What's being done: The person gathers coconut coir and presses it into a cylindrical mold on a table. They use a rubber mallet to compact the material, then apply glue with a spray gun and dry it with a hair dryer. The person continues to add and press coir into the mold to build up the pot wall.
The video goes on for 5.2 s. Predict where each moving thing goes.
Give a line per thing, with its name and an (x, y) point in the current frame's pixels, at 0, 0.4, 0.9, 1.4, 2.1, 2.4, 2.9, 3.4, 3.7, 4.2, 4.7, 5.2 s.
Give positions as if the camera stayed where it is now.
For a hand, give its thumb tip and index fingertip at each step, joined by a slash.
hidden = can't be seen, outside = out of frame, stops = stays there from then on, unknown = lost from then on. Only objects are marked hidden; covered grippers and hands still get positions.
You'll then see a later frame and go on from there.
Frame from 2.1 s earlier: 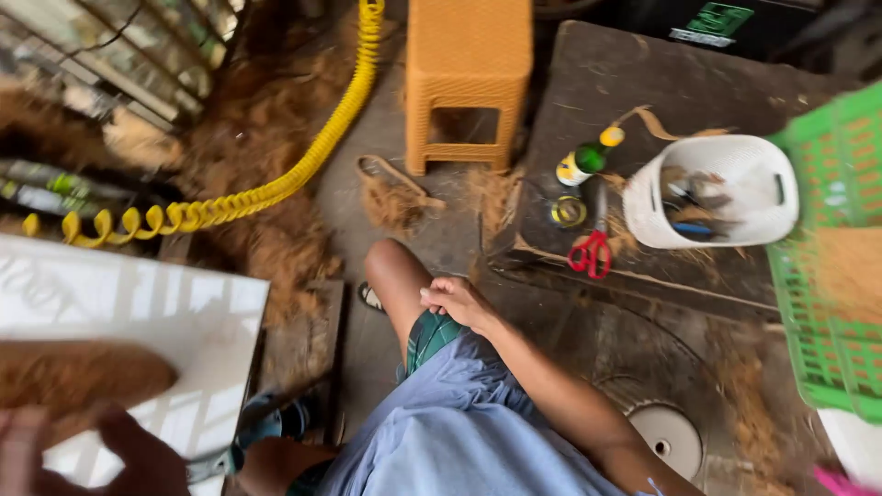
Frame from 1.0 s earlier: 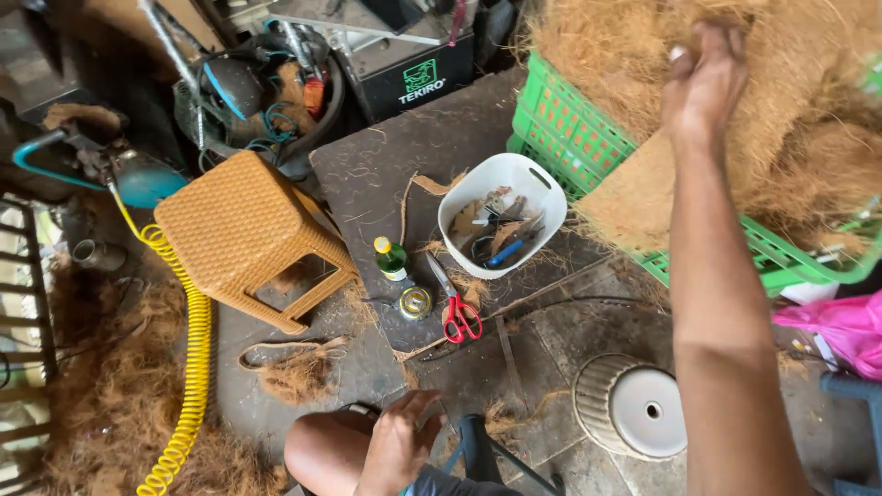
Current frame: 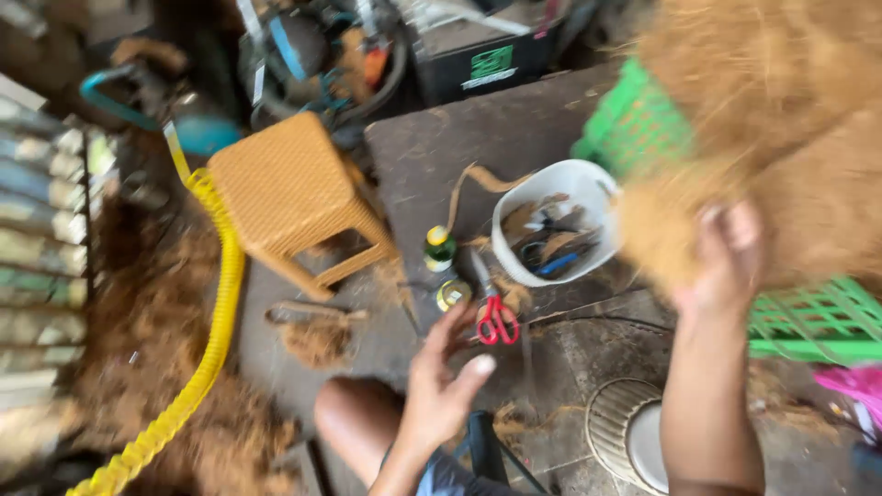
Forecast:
loose coir clump: (678, 220) (391, 401) outside outside outside outside outside outside outside outside stops
left hand: (486, 365)/(464, 307) (342, 421)/(336, 421) outside outside outside outside outside outside outside outside outside outside
right hand: (702, 210)/(703, 192) (380, 353)/(375, 359) outside outside outside outside outside outside outside outside outside outside

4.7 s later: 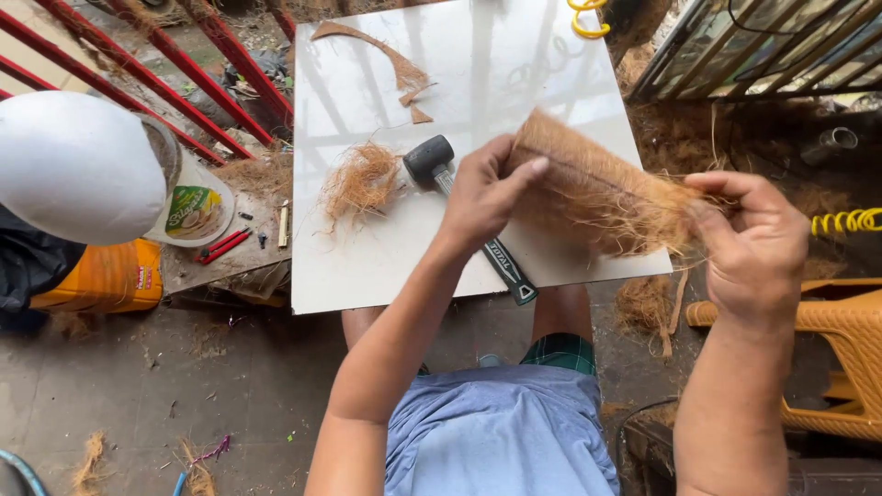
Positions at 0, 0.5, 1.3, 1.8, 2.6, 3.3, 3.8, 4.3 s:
conical coir pot: (590, 186) (569, 201) (568, 191) (565, 195) (588, 219) (589, 169) (579, 135) (598, 161)
small coir tuft: (648, 216) (529, 206) (549, 195) (549, 202) (537, 242) (536, 187) (579, 163) (605, 198)
left hand: (547, 164)/(550, 155) (519, 197)/(496, 161) (521, 173)/(517, 174) (516, 181)/(503, 176) (514, 207)/(527, 198) (508, 164)/(513, 157) (550, 153)/(533, 144) (588, 179)/(545, 186)
right hand: (681, 199)/(688, 181) (530, 186)/(538, 156) (580, 181)/(588, 130) (586, 176)/(585, 155) (542, 240)/(550, 193) (634, 133)/(656, 92) (612, 150)/(606, 141) (606, 165)/(604, 164)

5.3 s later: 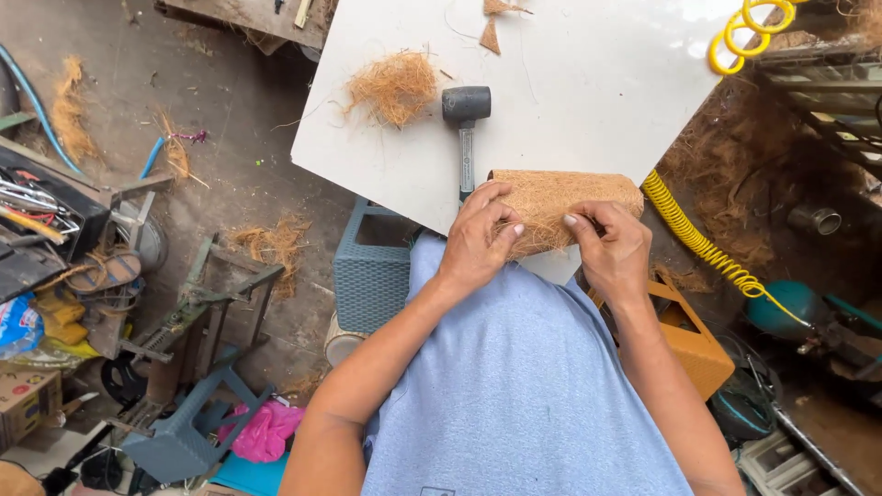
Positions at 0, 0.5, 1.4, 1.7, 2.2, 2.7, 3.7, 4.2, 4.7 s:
left hand: (518, 228)/(516, 225) (570, 241)/(570, 192) (552, 222)/(554, 202) (542, 228)/(540, 209) (527, 227)/(527, 209) (507, 216)/(510, 208) (420, 169)/(400, 147) (513, 211)/(498, 193) (514, 217)/(497, 196)
right hand: (562, 215)/(567, 212) (563, 204)/(567, 201) (559, 225)/(563, 198) (555, 215)/(555, 209) (542, 216)/(541, 210) (540, 214)/(537, 210) (536, 214)/(537, 209) (540, 218)/(547, 209) (564, 216)/(574, 214)

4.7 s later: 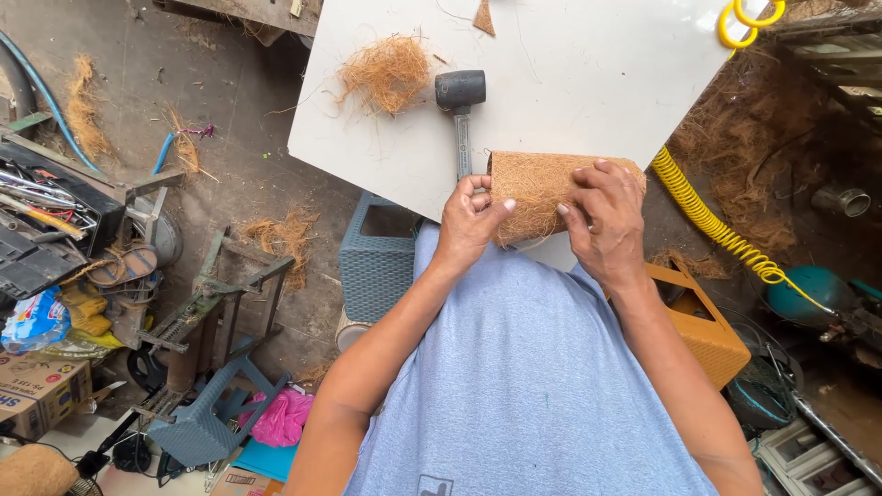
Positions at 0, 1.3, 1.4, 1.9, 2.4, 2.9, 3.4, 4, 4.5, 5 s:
conical coir pot: (562, 193) (564, 195) (564, 195) (562, 193) (563, 193) (568, 194) (564, 198) (580, 199) (584, 199) (596, 174)
left hand: (508, 206)/(492, 185) (513, 197)/(510, 188) (522, 212)/(511, 186) (521, 217)/(494, 179) (499, 203)/(502, 203) (502, 201)/(489, 175) (516, 206)/(520, 187) (536, 205)/(539, 192) (539, 208)/(541, 185) (539, 218)/(543, 198)
right hand: (557, 204)/(568, 202) (549, 212)/(555, 203) (549, 212)/(555, 201) (552, 213)/(554, 194) (551, 212)/(552, 195) (529, 239)/(539, 190) (531, 242)/(534, 195) (569, 219)/(578, 192) (577, 204)/(585, 189) (560, 253)/(570, 199)

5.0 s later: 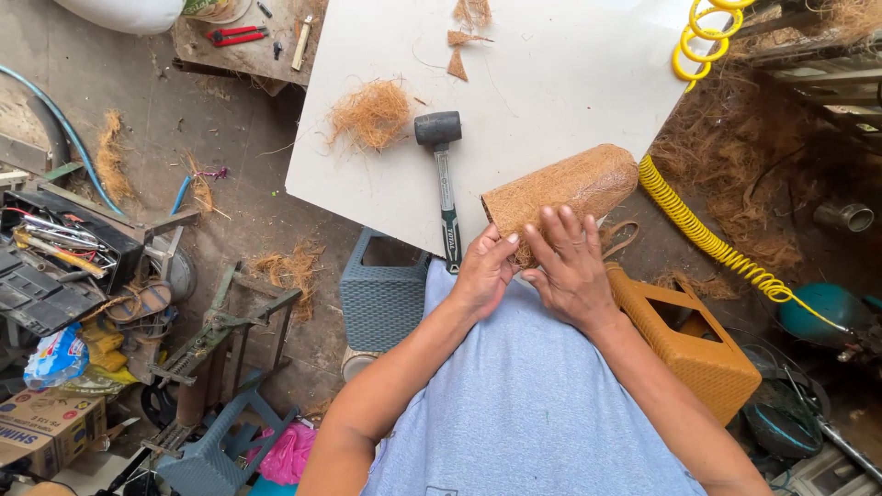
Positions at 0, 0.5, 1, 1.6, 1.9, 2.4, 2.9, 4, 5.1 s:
conical coir pot: (558, 197) (555, 198) (559, 198) (558, 197) (556, 201) (555, 197) (555, 199) (577, 200) (559, 144)
left hand: (513, 240)/(517, 221) (523, 221)/(517, 210) (532, 221)/(522, 207) (530, 221)/(521, 205) (529, 222)/(520, 208) (528, 217)/(518, 209) (528, 211)/(519, 204) (516, 221)/(521, 229) (517, 176)/(508, 161)
right hand: (523, 272)/(528, 221) (539, 253)/(541, 215) (547, 232)/(546, 220) (554, 214)/(544, 195) (550, 215)/(541, 208) (543, 216)/(549, 214) (552, 226)/(541, 199) (554, 246)/(574, 189) unknown

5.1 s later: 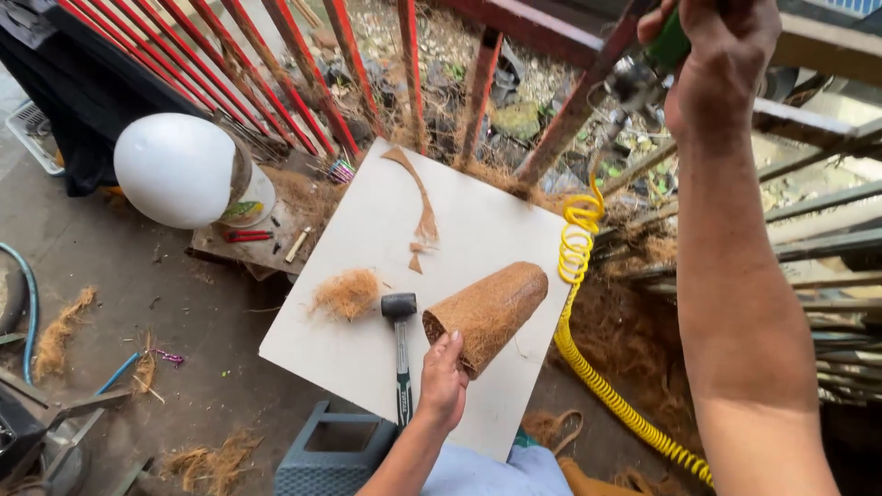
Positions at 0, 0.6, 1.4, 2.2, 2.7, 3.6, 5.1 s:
conical coir pot: (487, 314) (478, 297) (484, 298) (485, 303) (483, 307) (484, 305) (478, 314)
green spray gun with metal cup: (655, 55) (702, 241) (553, 377) (576, 341) (638, 327) (539, 350) (573, 300)
yellow coiled air hose: (595, 383) (584, 359) (609, 408) (561, 426) (549, 418) (581, 421) (567, 412)
left hand: (458, 334)/(452, 328) (460, 323)/(460, 330) (472, 333)/(473, 352) (469, 340)/(471, 353) (468, 336)/(468, 349) (466, 341)/(470, 357) (440, 327)/(447, 318)
right hand: outside (689, 283)/(673, 280) (540, 414)/(548, 417) (559, 379)/(568, 395) (596, 354)/(590, 346) (534, 396)/(537, 395) (558, 352)/(560, 358)

